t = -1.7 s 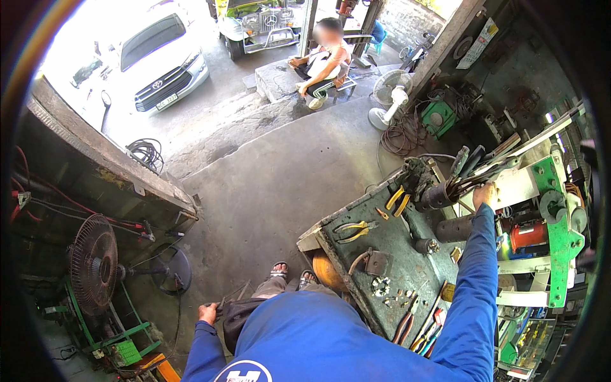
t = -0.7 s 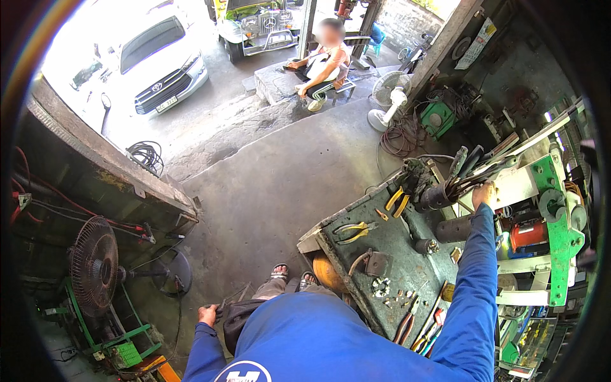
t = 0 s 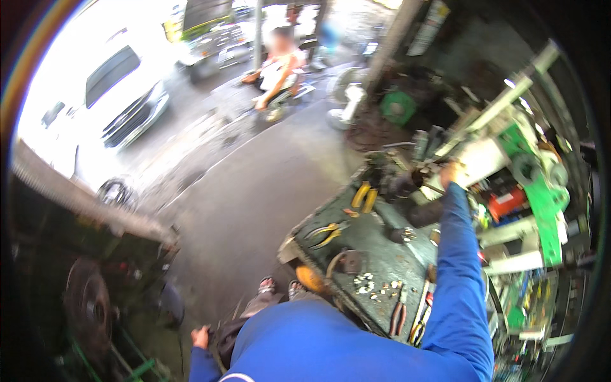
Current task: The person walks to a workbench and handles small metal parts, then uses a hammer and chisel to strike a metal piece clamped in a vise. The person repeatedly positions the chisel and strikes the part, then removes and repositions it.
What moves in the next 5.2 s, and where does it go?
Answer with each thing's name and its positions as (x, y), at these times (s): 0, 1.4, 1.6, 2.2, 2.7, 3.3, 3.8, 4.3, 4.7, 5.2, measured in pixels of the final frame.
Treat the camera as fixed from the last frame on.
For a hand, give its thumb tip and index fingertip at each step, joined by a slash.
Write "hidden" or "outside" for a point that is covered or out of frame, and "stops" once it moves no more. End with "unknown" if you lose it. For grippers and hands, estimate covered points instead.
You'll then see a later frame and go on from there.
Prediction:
soldering iron with dark handle: hidden (461, 244) (461, 244) (456, 260) (399, 309) (383, 302) (382, 298) (383, 295) (384, 292) (380, 297)
flat silver solder bar: hidden (198, 287) (215, 247) (308, 281) (321, 291) (335, 282) stops
left hand: (206, 326)/(206, 330) (196, 290)/(197, 290) (208, 260)/(210, 256) (300, 291)/(300, 286) (312, 296)/(308, 298) (326, 287)/(322, 287) (331, 287)/(329, 288) stops
right hand: (440, 168)/(445, 168) (474, 222)/(485, 222) (474, 253)/(469, 258) (433, 277)/(433, 279) (407, 331)/(412, 325) (392, 320)/(402, 308) (395, 318)/(405, 306) (397, 316)/(405, 304) (399, 313)/(406, 300) (393, 319)/(402, 304)

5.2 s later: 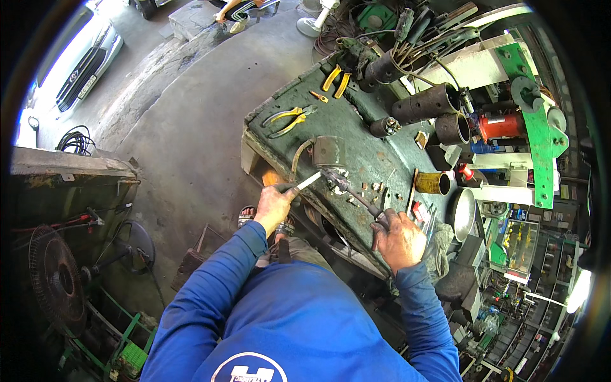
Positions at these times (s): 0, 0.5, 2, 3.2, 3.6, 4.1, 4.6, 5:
soldering iron with dark handle: (361, 199) (359, 203) (360, 201) (363, 198) (366, 194) (360, 200) (352, 206) (349, 205)
flat silver solder bar: (306, 181) (304, 184) (306, 183) (308, 181) (309, 180) (301, 189) (290, 190) (292, 190)
left hand: (297, 190)/(296, 193) (296, 192)/(295, 193) (298, 190)/(298, 192) (299, 187)/(300, 192) (298, 187)/(297, 189) (289, 196)/(289, 198) (278, 197)/(279, 198) (279, 195)/(279, 198)
right hand: (378, 229)/(389, 210) (371, 232)/(384, 216) (378, 233)/(385, 213) (373, 224)/(388, 215) (381, 218)/(394, 208) (376, 233)/(387, 215) (361, 236)/(377, 225) (354, 235)/(371, 230)

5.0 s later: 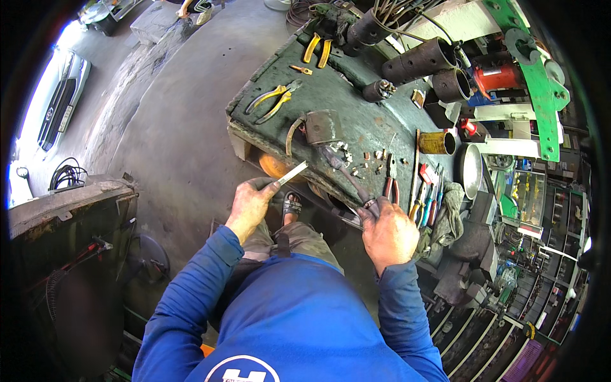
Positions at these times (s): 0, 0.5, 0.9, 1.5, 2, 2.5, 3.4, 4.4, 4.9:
soldering iron with dark handle: (354, 181) (355, 180) (357, 179) (357, 181) (357, 177) (357, 179) (361, 179) (459, 108) (461, 106)
flat silver solder bar: (291, 174) (295, 173) (294, 172) (296, 173) (296, 172) (298, 171) (298, 171) (185, 213) (191, 260)
left hand: (278, 183)/(279, 185) (281, 183)/(282, 185) (280, 182)/(282, 183) (283, 182)/(283, 184) (284, 181)/(285, 183) (285, 180)/(285, 183) (286, 181)/(287, 183) (182, 222)/(182, 219) (188, 262)/(188, 261)
right hand: (364, 212)/(381, 204) (371, 216)/(382, 196) (374, 216)/(385, 193) (374, 215)/(385, 193) (375, 208)/(385, 192) (376, 213)/(385, 194) (376, 208)/(389, 191) (459, 123)/(448, 115) (471, 116)/(471, 115)

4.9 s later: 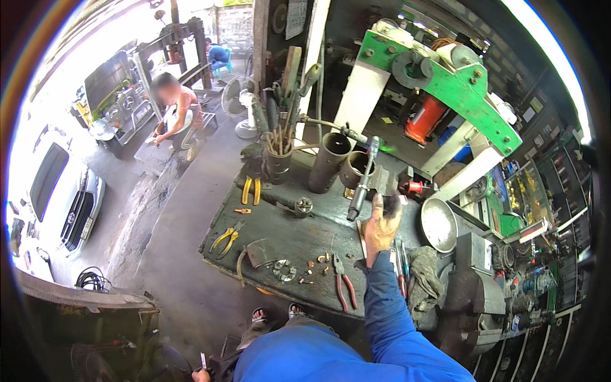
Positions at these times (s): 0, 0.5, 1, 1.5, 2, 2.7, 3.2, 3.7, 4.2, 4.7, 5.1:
flat silver solder bar: (203, 363) (200, 360) (211, 379) (178, 336) (303, 283) (331, 277) stops
small metal terminal bolt: (305, 281) (305, 281) (305, 281) (305, 281) (305, 281) (307, 274) (270, 282) (274, 278) (271, 273) stops
ring-shaped metal brush holder: (284, 270) (284, 270) (284, 270) (284, 270) (284, 270) (284, 270) (282, 268) (296, 262) stops
left hand: (201, 364)/(201, 364) (202, 367)/(201, 364) outside/(206, 381) (181, 346)/(181, 344) (293, 298)/(287, 295) (305, 290)/(304, 286) (271, 288)/(271, 285) (272, 284)/(276, 282) (272, 281)/(273, 278) (269, 279)/(269, 279) (270, 275)/(272, 283)
right hand: (374, 191)/(379, 187) (310, 118)/(311, 116) (306, 118)/(309, 117) (301, 114)/(311, 103) (304, 293)/(300, 293) (334, 286)/(341, 283) (290, 283)/(282, 273) (291, 286)/(288, 276) (284, 283)/(277, 275) stops

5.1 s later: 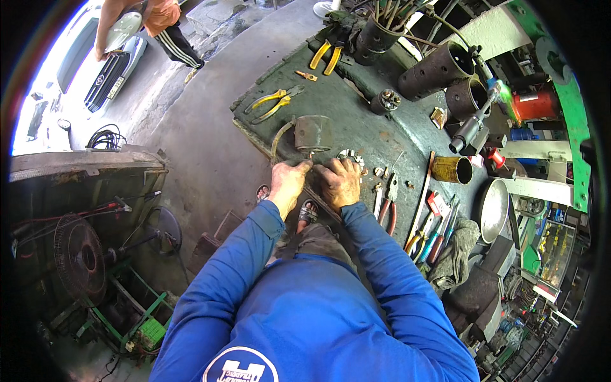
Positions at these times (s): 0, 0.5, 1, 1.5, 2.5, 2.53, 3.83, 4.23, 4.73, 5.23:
left hand: (309, 164)/(306, 174) (306, 166)/(303, 163) (308, 178)/(307, 161) (307, 177)/(303, 159) (307, 178)/(306, 158) (307, 178)/(306, 158) (293, 212)/(291, 195) (289, 220)/(286, 205) (309, 199)/(308, 163) (314, 196)/(314, 160)
right hand: (323, 179)/(315, 165) (322, 179)/(316, 164) (319, 176)/(317, 162) (315, 176)/(315, 162) (314, 175)/(316, 163) (314, 176)/(316, 163) (469, 186)/(464, 175) (469, 185)/(462, 175) (345, 202)/(338, 171) (322, 175)/(319, 153)

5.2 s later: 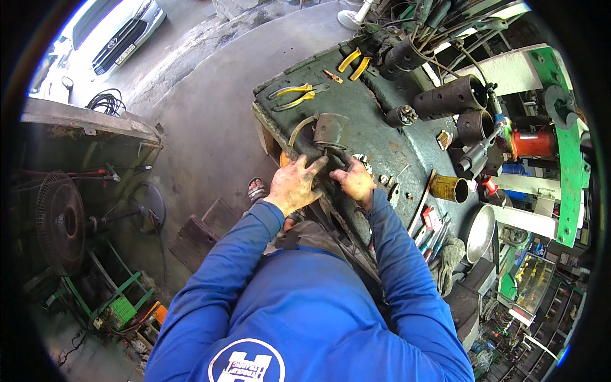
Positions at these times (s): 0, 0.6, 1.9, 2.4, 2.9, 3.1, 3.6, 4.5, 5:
flat silver solder bar: (378, 210) (378, 210) (378, 210) (378, 210) (378, 210) (378, 210) (382, 202) (233, 127) hidden
left hand: (319, 193)/(325, 158) (318, 191)/(323, 158) (305, 193)/(306, 154) (284, 202)/(292, 173) (285, 195)/(288, 174) (283, 193)/(290, 174) (313, 220)/(318, 202) (228, 145)/(232, 139) (188, 233)/(183, 227)
right hand: (330, 173)/(329, 152) (339, 178)/(335, 157) (418, 251)/(430, 240) (432, 277)/(438, 278) (438, 274)/(446, 280) (384, 233)/(386, 229) (375, 211)/(378, 215) (476, 98)/(481, 96) (457, 49)/(457, 45)

